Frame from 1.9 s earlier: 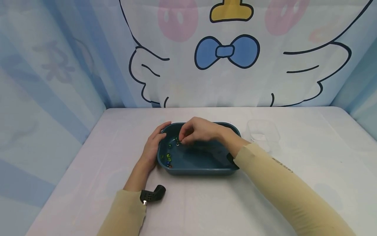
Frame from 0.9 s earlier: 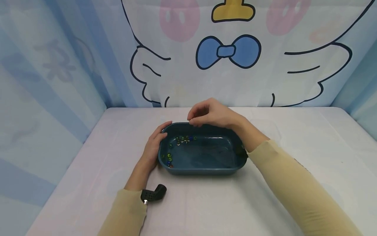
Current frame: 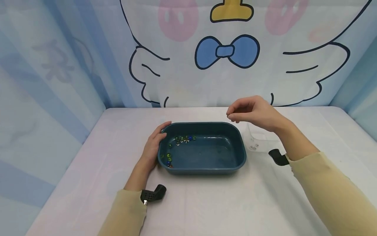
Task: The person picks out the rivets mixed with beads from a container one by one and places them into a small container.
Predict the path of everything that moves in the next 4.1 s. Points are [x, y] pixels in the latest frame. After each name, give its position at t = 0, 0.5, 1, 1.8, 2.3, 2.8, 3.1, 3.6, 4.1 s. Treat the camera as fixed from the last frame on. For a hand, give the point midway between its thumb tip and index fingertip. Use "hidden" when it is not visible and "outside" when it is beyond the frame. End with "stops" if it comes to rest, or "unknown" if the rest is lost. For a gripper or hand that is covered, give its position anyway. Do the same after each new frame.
small silver rivet: [227, 117] [252, 121] [259, 127] hidden hidden hidden hidden hidden hidden
right hand: [230, 117] [253, 121] [260, 127] [260, 125] [251, 119] [235, 114] [229, 111] [214, 107] [200, 110]

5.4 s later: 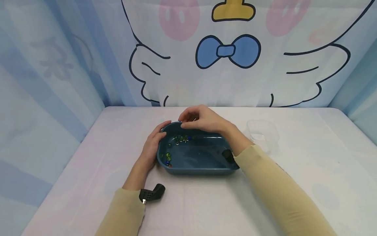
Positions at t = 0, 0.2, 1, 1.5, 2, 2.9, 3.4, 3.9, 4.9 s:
small silver rivet: [186, 141] [186, 141] [186, 141] [186, 141] [187, 142] [190, 149] [191, 151] [189, 153] [189, 153]
right hand: [182, 123] [182, 125] [183, 134] [185, 139] [187, 141] [189, 146] [190, 149] [191, 151] [191, 153]

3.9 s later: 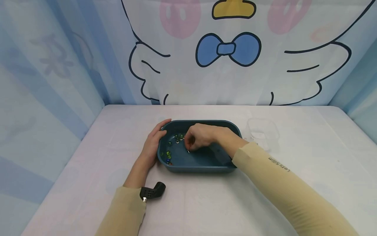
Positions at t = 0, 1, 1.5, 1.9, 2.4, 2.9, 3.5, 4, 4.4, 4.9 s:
small silver rivet: [188, 151] [189, 152] [191, 151] [191, 150] [189, 141] [188, 131] [199, 122] [219, 123] [239, 124] [261, 126]
right hand: [191, 150] [191, 151] [192, 150] [192, 148] [191, 140] [191, 130] [202, 123] [222, 124] [240, 126] [262, 127]

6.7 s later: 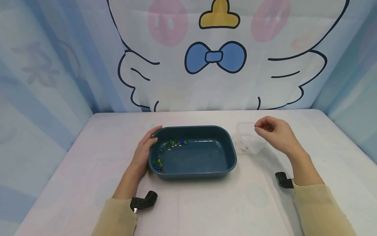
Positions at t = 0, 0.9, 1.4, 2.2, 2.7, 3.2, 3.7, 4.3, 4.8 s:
right hand: [257, 128] [254, 123] [243, 122] [213, 106] [199, 105] [190, 113] [179, 119] [177, 128] [178, 136]

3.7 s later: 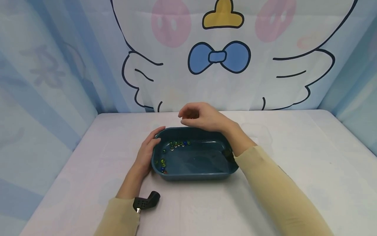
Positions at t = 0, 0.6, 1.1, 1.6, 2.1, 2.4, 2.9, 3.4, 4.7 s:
small silver rivet: hidden hidden hidden [182, 145] [182, 146] [181, 149] [181, 150] [181, 150] [184, 154]
right hand: [182, 120] [180, 128] [181, 137] [182, 141] [182, 143] [181, 146] [183, 147] [183, 149] [186, 153]

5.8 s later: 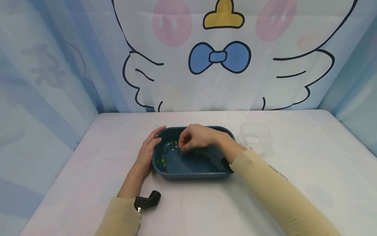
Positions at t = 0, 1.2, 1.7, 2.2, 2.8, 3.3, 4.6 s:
small silver rivet: [181, 151] [183, 132] [193, 125] [207, 122] [224, 125] [242, 122] [251, 133]
right hand: [183, 149] [185, 131] [195, 125] [209, 122] [227, 125] [245, 122] [253, 127]

